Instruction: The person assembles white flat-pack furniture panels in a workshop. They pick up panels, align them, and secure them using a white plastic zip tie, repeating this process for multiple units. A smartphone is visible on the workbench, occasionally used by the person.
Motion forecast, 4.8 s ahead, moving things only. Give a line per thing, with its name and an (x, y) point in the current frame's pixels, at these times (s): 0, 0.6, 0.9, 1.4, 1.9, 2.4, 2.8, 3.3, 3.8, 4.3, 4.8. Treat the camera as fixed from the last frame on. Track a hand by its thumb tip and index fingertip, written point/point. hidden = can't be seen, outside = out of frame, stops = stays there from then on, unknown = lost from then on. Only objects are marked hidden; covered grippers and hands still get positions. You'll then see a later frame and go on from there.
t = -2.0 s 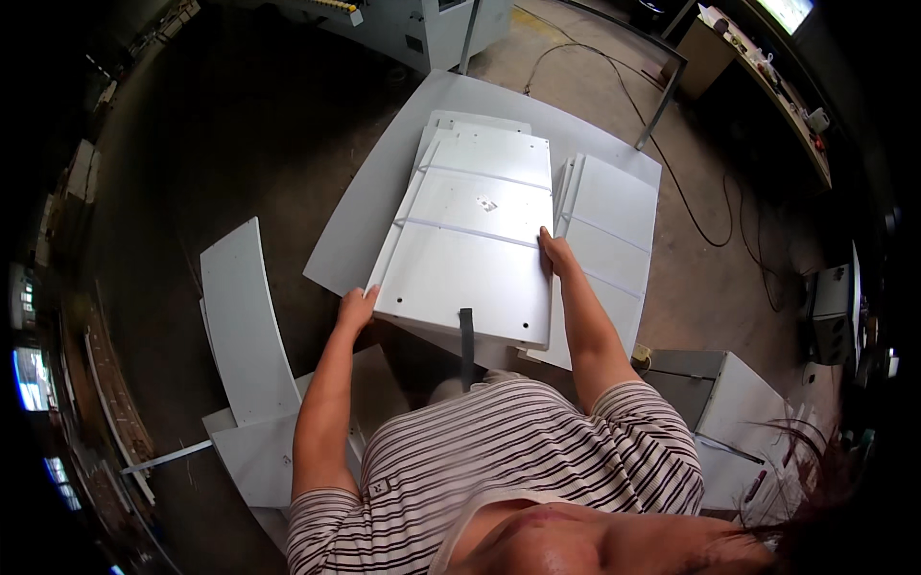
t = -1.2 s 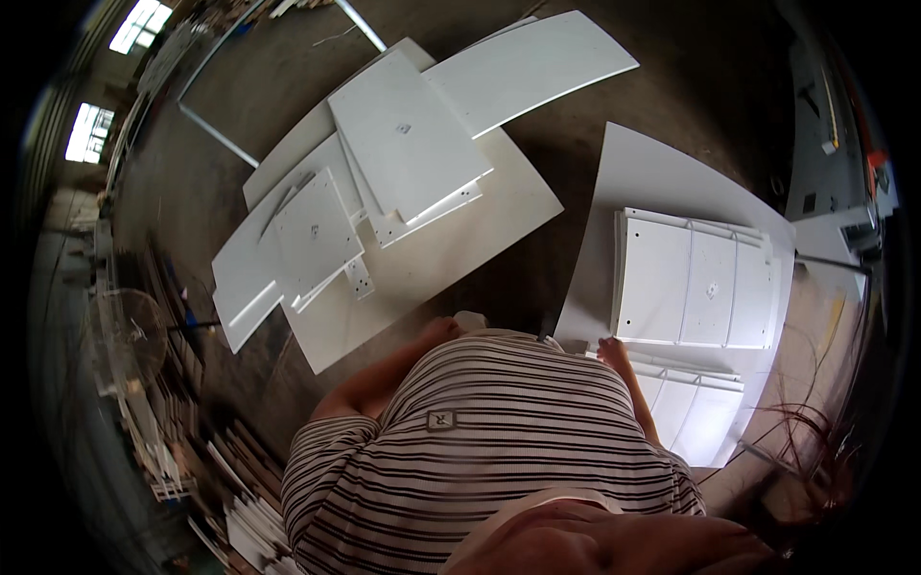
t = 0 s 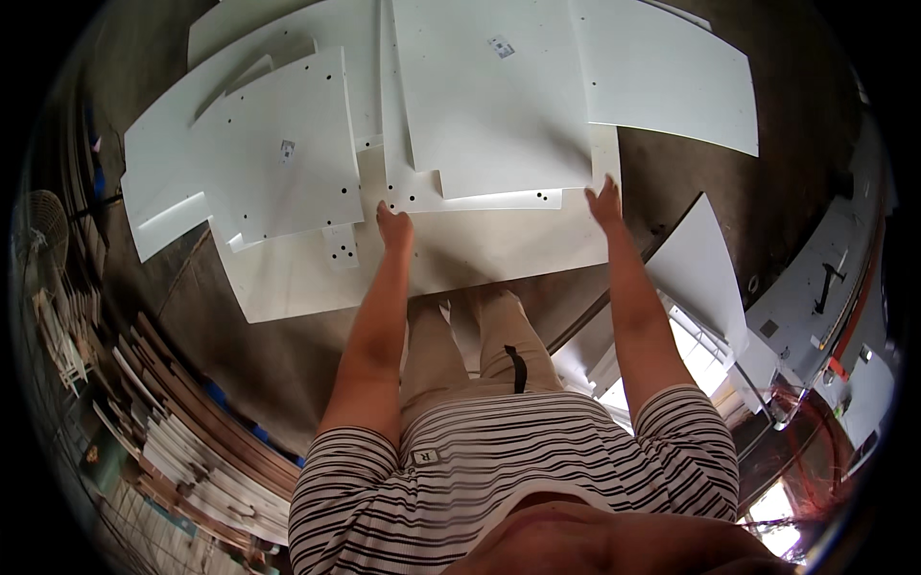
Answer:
stack of white notched panels: (489, 69) (484, 67) (503, 93) (481, 239) (480, 293) (583, 381) (520, 461) (498, 479) (473, 497) (470, 493) (475, 458)
left hand: (399, 212)/(384, 201) (395, 159)/(387, 165) (416, 209)/(411, 218) (392, 192)/(376, 215) (387, 232)/(393, 229) (591, 320)/(577, 291) (563, 431)/(551, 412) (521, 431)/(512, 414) (490, 457)/(476, 443) (479, 463)/(467, 448) (480, 455)/(476, 435)
right hand: (584, 191)/(606, 175) (560, 163)/(562, 170) (586, 205)/(584, 208) (534, 368)/(513, 360) (518, 358)/(505, 349) (526, 444)/(512, 424) (453, 462)/(444, 444) (438, 481)/(432, 464) (415, 493)/(406, 479) (415, 498)/(405, 486) (422, 509)/(431, 510)

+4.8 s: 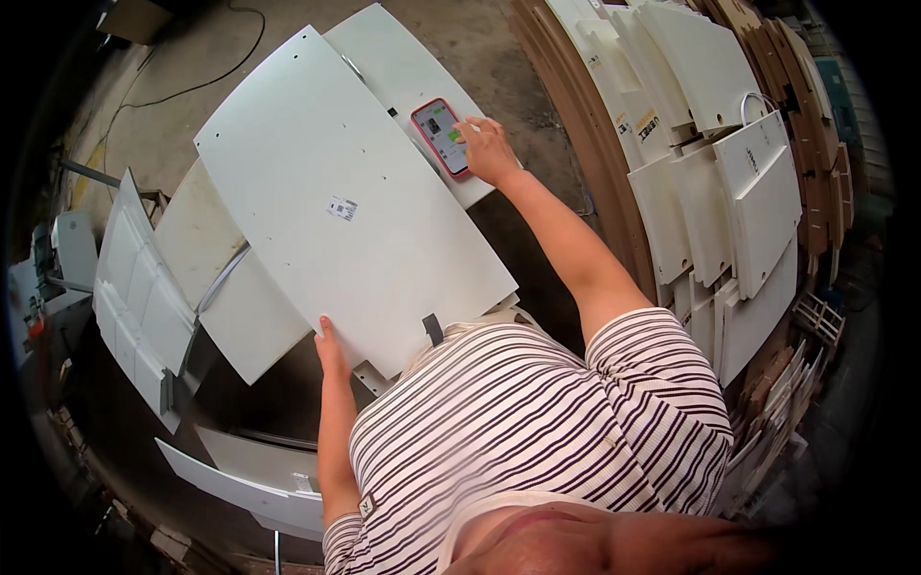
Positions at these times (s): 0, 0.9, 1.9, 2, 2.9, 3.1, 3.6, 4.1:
stack of white notched panels: (345, 206) (345, 202) (367, 215) (365, 220) (370, 208) stops
white plastic strap: (223, 276) (223, 276) (223, 276) (223, 276) (238, 191) (252, 163) (390, 182) (360, 186)
left hand: (322, 317)/(332, 320) (343, 328)/(317, 330) (321, 330)/(333, 330) (277, 304)/(282, 299) (266, 239)/(284, 259) (273, 258)/(290, 277) (334, 249)/(327, 273) (282, 265)/(286, 284)
right hand: (474, 144)/(457, 128) (464, 232)/(483, 235) (504, 234)/(504, 238) (506, 237)/(506, 241) (480, 149)/(465, 134) (481, 149)/(467, 139) (421, 136)/(432, 109) (441, 106)/(434, 95)

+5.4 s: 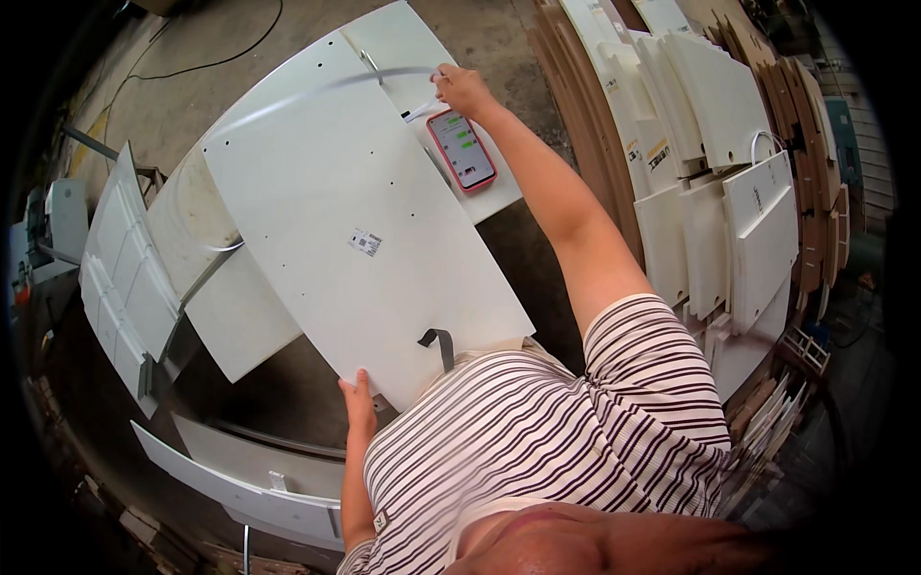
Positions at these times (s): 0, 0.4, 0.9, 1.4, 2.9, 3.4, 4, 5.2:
white plastic strap: (273, 106) (265, 89) (264, 97) (257, 98) (255, 100) (261, 100) (266, 120) (309, 170)
right hand: (435, 79)/(439, 80) (420, 92)/(418, 93) (440, 83)/(438, 82) (460, 62)/(459, 60) (435, 78)/(436, 74) (485, 75)/(484, 69) (476, 65)/(470, 57) (490, 163)/(477, 154)

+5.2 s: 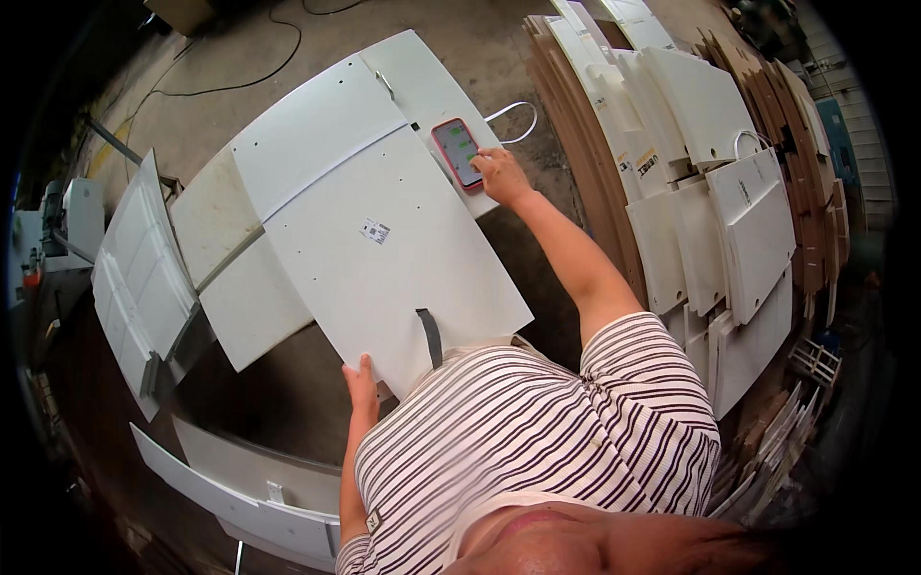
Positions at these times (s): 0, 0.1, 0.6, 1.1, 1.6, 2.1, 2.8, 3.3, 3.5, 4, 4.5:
stack of white notched panels: (376, 218) (374, 217) (376, 215) (371, 211) (375, 211) (365, 206) (345, 172) stops
white plastic strap: hidden hidden hidden hidden hidden hidden (232, 261) (237, 257) (197, 205) (258, 169) (355, 181)
left hand: (365, 357)/(355, 355) (364, 354)/(354, 352) (362, 345)/(353, 345) (380, 370)/(372, 370) (372, 372)/(380, 374) (354, 374)/(366, 374) (290, 349)/(305, 353) (209, 272)/(226, 260) (215, 225)/(237, 230) (242, 238)/(255, 267) (305, 226)/(289, 251)
right hand: (488, 168)/(477, 160) (489, 172)/(481, 165) (510, 263)/(506, 277) (512, 265)/(505, 273) (512, 268)/(509, 274) (503, 260)/(501, 270) (475, 230)/(491, 244) (483, 229)/(494, 230) (479, 189)/(474, 179) (490, 175)/(481, 163) (367, 162)/(367, 141)

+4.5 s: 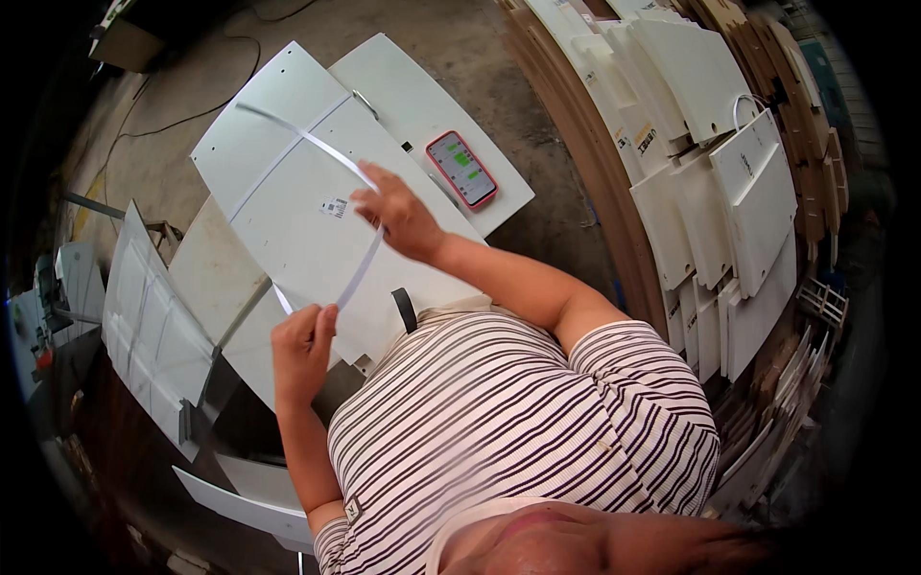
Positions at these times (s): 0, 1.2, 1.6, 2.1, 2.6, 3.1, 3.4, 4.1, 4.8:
white plastic strap: (366, 259) (325, 207) (329, 210) (305, 217) (320, 217) stops
left hand: (325, 308)/(316, 333) (216, 323)/(231, 317) (218, 324)/(229, 319) (213, 341)/(226, 334) (270, 338)/(255, 329) (339, 365)/(310, 363) stops
right hand: (366, 213)/(361, 193) (413, 130)/(405, 128) (430, 122)/(425, 122) (412, 134)/(408, 132) (493, 182)/(501, 168) (488, 181)/(502, 169) (484, 169)/(499, 161) (453, 149)/(487, 130) (455, 153)/(480, 136)

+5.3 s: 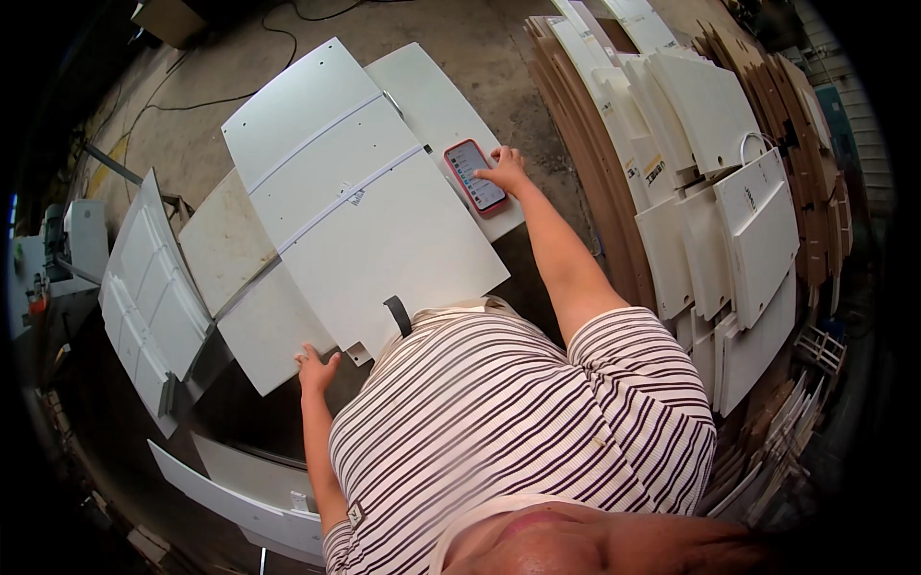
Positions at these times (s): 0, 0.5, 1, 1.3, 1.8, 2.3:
stack of white notched panels: (357, 194) (357, 194) (357, 194) (351, 197) (360, 187) (334, 228)
white plastic strap: (312, 138) (312, 138) (312, 138) (312, 138) (308, 137) (286, 171)
white plastic strap: (350, 194) (350, 194) (350, 194) (350, 194) (327, 219) (293, 259)
right hand: (476, 177)/(495, 154) (482, 171)/(494, 154) (483, 173)/(492, 157) (487, 169)/(496, 160) (484, 215)/(489, 230) (421, 210)/(434, 215)

